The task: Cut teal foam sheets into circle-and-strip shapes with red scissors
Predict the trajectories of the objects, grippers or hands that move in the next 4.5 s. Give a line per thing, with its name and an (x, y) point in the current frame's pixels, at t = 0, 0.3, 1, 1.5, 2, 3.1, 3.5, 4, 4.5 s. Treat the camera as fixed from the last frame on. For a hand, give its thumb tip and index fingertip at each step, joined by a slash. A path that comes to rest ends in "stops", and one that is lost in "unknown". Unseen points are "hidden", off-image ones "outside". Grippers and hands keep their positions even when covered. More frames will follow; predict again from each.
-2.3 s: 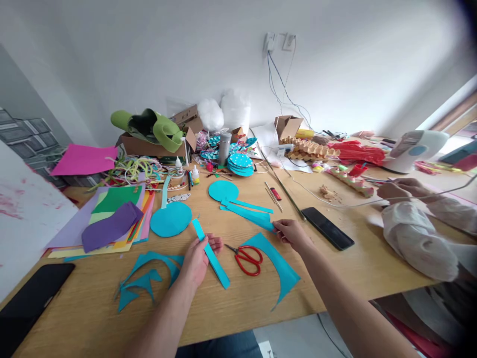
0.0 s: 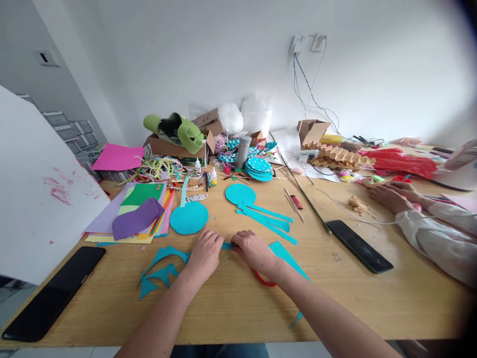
teal foam strip: (226, 247) (229, 250) (234, 251) stops
bunch of thin teal foam strips: (266, 220) (266, 220) (264, 219) (260, 224) (256, 227) (237, 220) (235, 222) (236, 227) (230, 230)
left hand: (215, 248)/(226, 247) (222, 252)/(225, 252) (221, 251)/(224, 252) (222, 251)/(225, 251) (222, 251)/(224, 251) (226, 221)/(228, 222) (233, 223)/(236, 221) (234, 226)/(237, 226) (238, 228)/(240, 228)
right hand: (235, 248)/(234, 247) (230, 258)/(232, 244) (261, 224)/(260, 209) (258, 228)/(256, 221) (250, 223)/(251, 218) (239, 220)/(234, 218) (244, 221)/(242, 220) (275, 205)/(256, 203) (262, 213)/(251, 207)

